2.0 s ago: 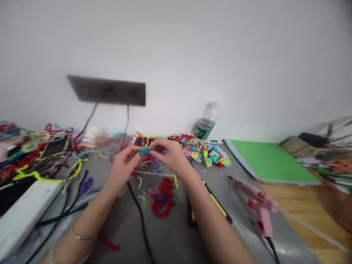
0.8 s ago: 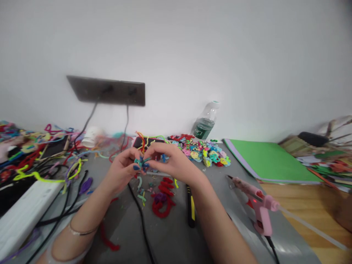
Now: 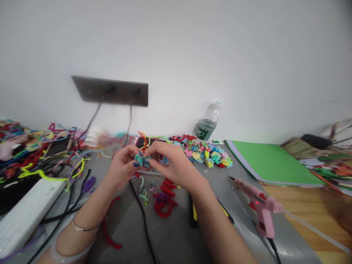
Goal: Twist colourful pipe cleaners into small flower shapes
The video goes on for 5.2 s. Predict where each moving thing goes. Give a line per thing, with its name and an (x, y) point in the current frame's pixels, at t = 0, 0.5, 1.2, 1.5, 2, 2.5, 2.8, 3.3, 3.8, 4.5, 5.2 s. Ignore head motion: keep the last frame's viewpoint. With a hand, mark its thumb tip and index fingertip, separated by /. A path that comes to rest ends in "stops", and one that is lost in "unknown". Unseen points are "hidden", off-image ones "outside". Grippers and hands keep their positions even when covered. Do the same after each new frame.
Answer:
small blue pipe cleaner flower: (140, 160) (141, 159) (144, 161) (146, 159) (146, 156) (148, 156) (144, 153) (146, 149) (145, 150) (147, 159) (148, 153)
left hand: (139, 162)/(138, 157) (141, 161)/(140, 154) (148, 165)/(141, 161) (145, 159)/(143, 155) (146, 155)/(142, 154) (148, 156)/(144, 155) (145, 153)/(142, 154) (139, 147)/(140, 148) (145, 152)/(141, 151) (148, 162)/(146, 166) (148, 155)/(146, 158)
right hand: (148, 160)/(145, 163) (148, 158)/(147, 161) (150, 162)/(148, 165) (147, 157)/(148, 156) (147, 154)/(148, 154) (149, 155)/(150, 156) (146, 151)/(148, 153) (148, 147)/(149, 149) (144, 151)/(148, 152) (146, 158)/(148, 158) (150, 149)/(148, 150)

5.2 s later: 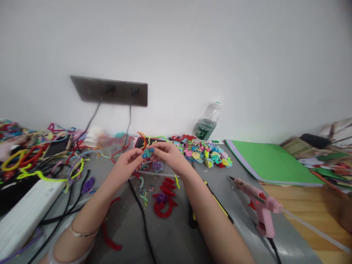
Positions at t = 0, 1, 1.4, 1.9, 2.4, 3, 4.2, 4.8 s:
small blue pipe cleaner flower: (147, 153) (147, 153) (146, 154) (147, 154) (147, 155) (146, 149) (146, 157) (160, 177)
left hand: (147, 155)/(146, 159) (144, 157)/(144, 152) (144, 157)/(143, 152) (144, 157)/(143, 154) (144, 159)/(142, 157) (145, 153)/(142, 150) (148, 158)/(149, 154) (164, 179)/(161, 171)
right hand: (149, 149)/(147, 150) (149, 155)/(146, 150) (147, 155)/(146, 151) (145, 155)/(145, 152) (146, 155)/(146, 153) (153, 150)/(150, 150) (153, 156)/(150, 157) (199, 185)/(195, 175)

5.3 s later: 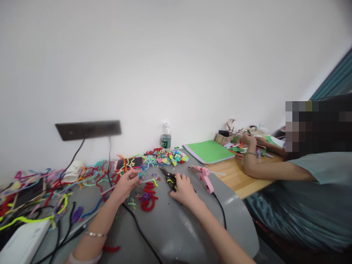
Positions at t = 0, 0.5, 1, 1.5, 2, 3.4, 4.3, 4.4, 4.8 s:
black and yellow pliers: (172, 181) (173, 180) (167, 181) (163, 184) (163, 189) stops
right hand: (174, 193)/(174, 176) (171, 187)/(170, 173) (169, 193)/(168, 184) (166, 195)/(166, 184) (167, 199)/(164, 188) (165, 199)/(162, 191) stops

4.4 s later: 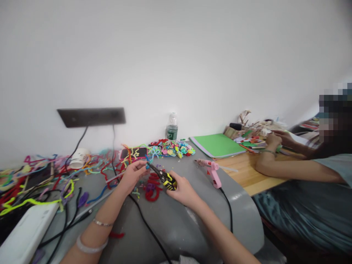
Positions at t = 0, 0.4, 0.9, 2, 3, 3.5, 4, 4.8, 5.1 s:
black and yellow pliers: (167, 180) (167, 180) (166, 179) (165, 179) (168, 174) (166, 179) (166, 180) (171, 174) (171, 174)
right hand: (169, 190)/(166, 182) (169, 192)/(167, 183) (167, 190)/(165, 182) (168, 190)/(164, 182) (167, 183)/(168, 178) (168, 192)/(166, 182) (167, 192)/(165, 182) (170, 182)/(170, 177) (168, 181)/(168, 179)

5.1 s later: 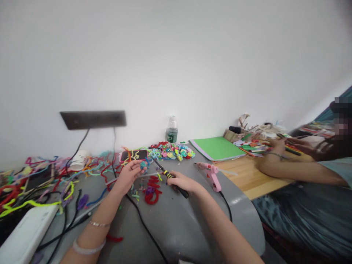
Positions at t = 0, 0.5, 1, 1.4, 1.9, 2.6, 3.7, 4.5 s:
small blue pipe cleaner flower: (143, 165) (144, 168) (145, 168) (145, 168) (144, 166) (145, 168) (140, 163) (151, 160)
black and yellow pliers: (171, 177) (174, 178) (177, 178) (178, 175) (179, 172) stops
left hand: (145, 166)/(142, 163) (145, 167)/(143, 165) (146, 168)/(144, 165) (146, 168)/(144, 167) (145, 165)/(144, 164) (147, 169)/(145, 164) (142, 164)/(139, 159) (137, 165)/(139, 165)
right hand: (168, 184)/(168, 182) (173, 182)/(172, 183) (174, 183)/(171, 181) (179, 183)/(180, 168) (177, 181)/(176, 170) (177, 181)/(176, 171) (177, 180)/(175, 170) (153, 159)/(148, 161)

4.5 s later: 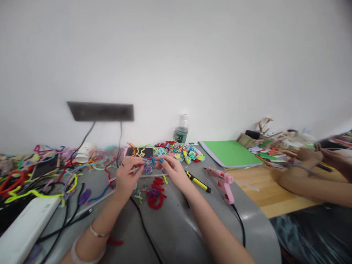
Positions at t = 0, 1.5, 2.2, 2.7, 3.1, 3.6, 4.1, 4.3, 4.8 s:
small blue pipe cleaner flower: (157, 161) (143, 161) (143, 161) (145, 161) (145, 163) (145, 167) (145, 165) (144, 163) (146, 159)
left hand: (143, 165)/(144, 165) (143, 159)/(143, 167) (141, 160)/(141, 162) (144, 161)/(142, 164) (143, 163)/(142, 166) (142, 169)/(140, 175) (142, 166)/(140, 172) (142, 163)/(140, 171) (136, 157)/(140, 161)
right hand: (160, 160)/(154, 161) (145, 164)/(143, 159) (144, 158)/(144, 159) (145, 159)/(147, 161) (145, 161)/(147, 163) (144, 166)/(149, 167) (144, 162)/(147, 164) (144, 161)/(147, 163) (146, 157)/(150, 160)

